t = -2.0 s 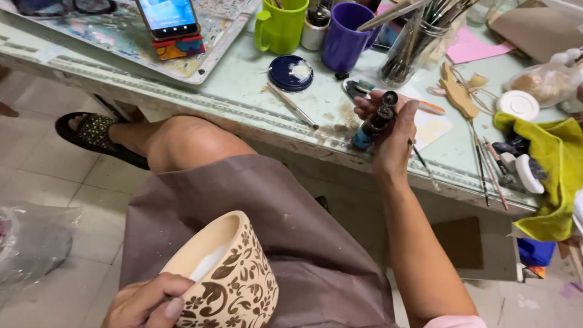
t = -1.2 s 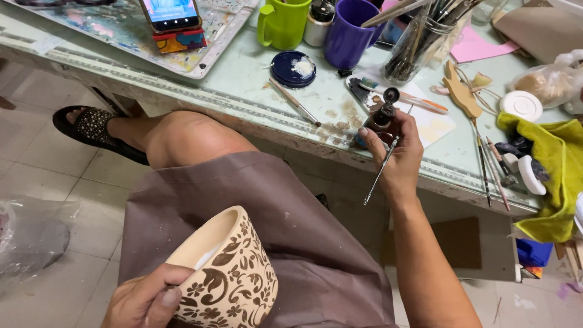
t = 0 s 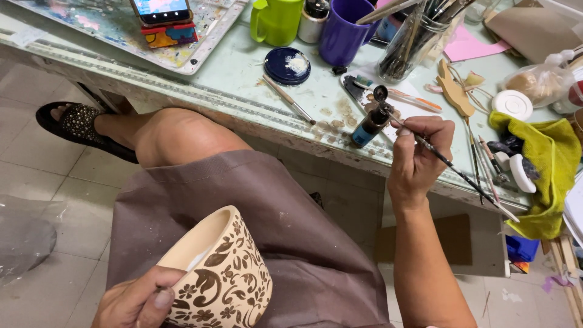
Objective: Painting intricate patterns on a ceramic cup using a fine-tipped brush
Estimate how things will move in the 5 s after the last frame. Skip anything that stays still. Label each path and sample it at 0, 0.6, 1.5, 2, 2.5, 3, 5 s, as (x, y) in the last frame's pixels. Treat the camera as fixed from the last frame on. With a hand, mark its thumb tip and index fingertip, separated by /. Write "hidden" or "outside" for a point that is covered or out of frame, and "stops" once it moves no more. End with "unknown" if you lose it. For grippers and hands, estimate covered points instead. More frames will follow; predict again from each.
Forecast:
cream ceramic cup with brown floral pattern: (219, 272) (219, 270) (219, 270) (218, 273) (203, 269) (200, 267) (196, 292)
fine-tipped black brush with white paint marks: (451, 166) (461, 165) (458, 161) (390, 143) (343, 120) (342, 106) hidden
small brown paint bottle with blue label: (371, 125) (371, 125) (371, 125) (369, 116) (348, 79) (350, 78) (295, 110)
left hand: (166, 290)/(186, 287) (165, 288)/(184, 287) (165, 289)/(185, 288) (167, 291)/(185, 290) (138, 290)/(161, 282) (134, 294)/(157, 282) (155, 290)/(168, 301)
right hand: (410, 129)/(409, 128) (423, 127)/(424, 125) (413, 124)/(410, 122) (359, 118)/(388, 98) (323, 80)/(362, 73) (323, 75)/(350, 70) (398, 168)/(400, 166)

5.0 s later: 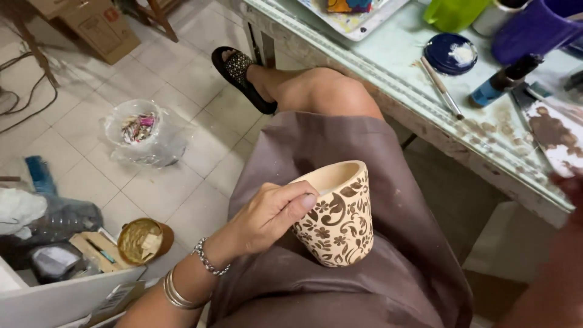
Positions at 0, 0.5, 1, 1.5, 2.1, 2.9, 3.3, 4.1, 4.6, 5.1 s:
fine-tipped black brush with white paint marks: hidden (479, 272) (473, 265) (472, 261) (472, 259) (475, 260) (479, 260) (473, 260) (477, 262) (487, 254)
right hand: (564, 195)/(567, 194) (389, 236)/(404, 237) (379, 227)/(388, 228) (380, 225)/(387, 225) (376, 224)/(384, 227) (378, 226)/(386, 230) (380, 225)/(390, 229) (378, 224)/(385, 226) (379, 226)/(388, 230) (398, 217)/(405, 217)

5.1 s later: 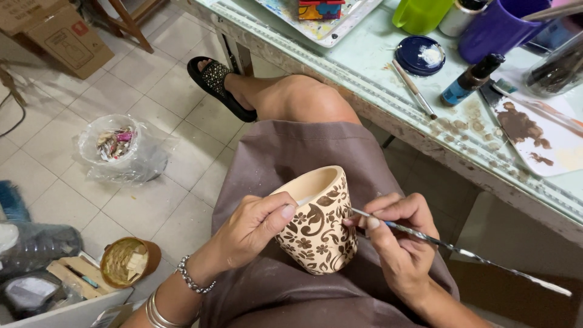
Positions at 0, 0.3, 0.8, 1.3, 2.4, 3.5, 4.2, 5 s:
cream ceramic cup with brown floral pattern: (315, 220) (316, 220) (316, 220) (316, 220) (317, 219) (309, 225) (303, 213) (308, 208)
fine-tipped black brush with white paint marks: (460, 251) (458, 257) (454, 259) (453, 257) (453, 258) (545, 182) hidden hidden
left hand: (292, 211)/(287, 224) (292, 211)/(287, 226) (292, 211)/(287, 226) (291, 211)/(286, 225) (292, 211)/(285, 225) (266, 194)/(266, 221) (250, 181)/(257, 209) (259, 180)/(258, 208)
right hand: (374, 220)/(382, 220) (371, 220)/(382, 223) (368, 221)/(379, 224) (364, 221)/(376, 224) (361, 225)/(374, 230) (547, 76)/(507, 78) outside outside

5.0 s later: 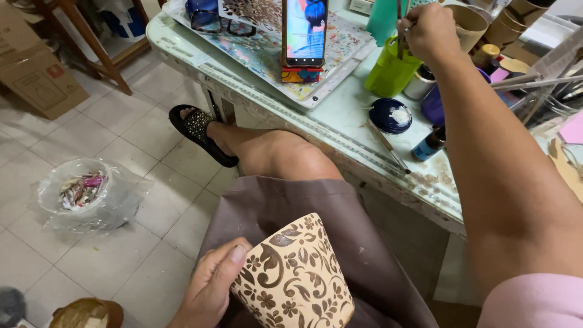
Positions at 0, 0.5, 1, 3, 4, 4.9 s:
cream ceramic cup with brown floral pattern: (293, 275) (293, 273) (290, 275) (276, 274) (272, 272) (278, 272)
fine-tipped black brush with white paint marks: hidden hidden hidden hidden (519, 208) (479, 94)
long brown-handled paintbrush: (402, 32) (434, 24) (435, 31) hidden (535, 158) (471, 80)
left hand: (243, 247)/(242, 277) (242, 248)/(243, 277) (239, 247)/(242, 276) (220, 255)/(226, 287) (215, 253)/(226, 286) (222, 251)/(228, 286)
right hand: (404, 20)/(403, 30) (448, 5)/(446, 20) (441, 22)/(428, 29) unknown

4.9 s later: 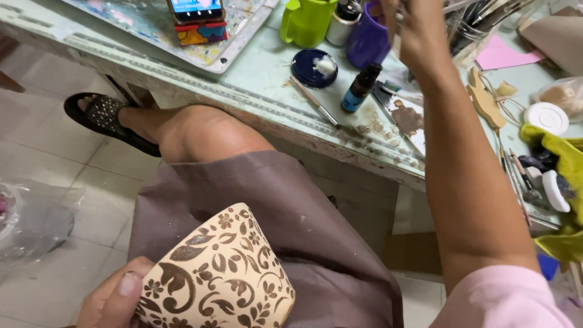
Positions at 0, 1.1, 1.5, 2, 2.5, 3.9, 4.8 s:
cream ceramic cup with brown floral pattern: (217, 273) (228, 277) (226, 299) (210, 313) (196, 315) (219, 286) (215, 291)
fine-tipped black brush with white paint marks: (399, 27) (369, 178) (341, 207) (265, 218) (186, 267) (467, 137) (463, 142)
small brown paint bottle with blue label: (360, 89) (312, 161) (278, 201) (202, 212) (75, 265) (438, 124) (434, 132)
long brown-handled paintbrush: (387, 11) outside outside outside hidden hidden hidden
left hand: (135, 274)/(158, 307) (151, 267)/(162, 297) (154, 258)/(186, 277) (155, 254)/(171, 216) (132, 255)/(141, 230) (163, 283)/(180, 290) (155, 290)/(174, 288)
right hand: outside/(383, 5) (334, 122)/(332, 139) (288, 163)/(291, 176) (174, 189)/(193, 199) (43, 270)/(14, 237) (464, 126)/(432, 111) (454, 128)/(432, 117)

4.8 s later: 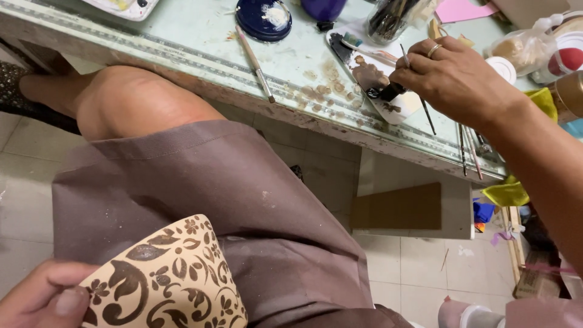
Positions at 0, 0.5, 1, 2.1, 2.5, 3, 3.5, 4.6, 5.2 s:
cream ceramic cup with brown floral pattern: (164, 280) (164, 275) (164, 275) (165, 287) (166, 284) (164, 281) (164, 277) (139, 268) (161, 287)
fine-tipped black brush with white paint marks: (422, 98) (459, 99) (456, 76) (422, 99) (409, 108) (419, 112) (457, 133) (453, 129) hidden
small brown paint bottle with blue label: (394, 90) (452, 59) (468, 51) (481, 102) (481, 102) (481, 102) (481, 102) (481, 102) hidden
left hand: (83, 290)/(111, 284) (81, 286)/(109, 278) (84, 289)/(114, 283) (89, 285)/(118, 281) (85, 293)/(114, 297) (76, 284)/(111, 297) (57, 290)/(95, 290) (46, 323)/(55, 282) (79, 269)/(120, 271)
right hand: (413, 84)/(392, 73) (455, 66)/(447, 38) (459, 52)/(477, 39) (542, 111)/(523, 97) (363, 93)/(362, 96) (373, 92)/(373, 93) (417, 113)/(417, 114) (413, 110)/(411, 114) unknown

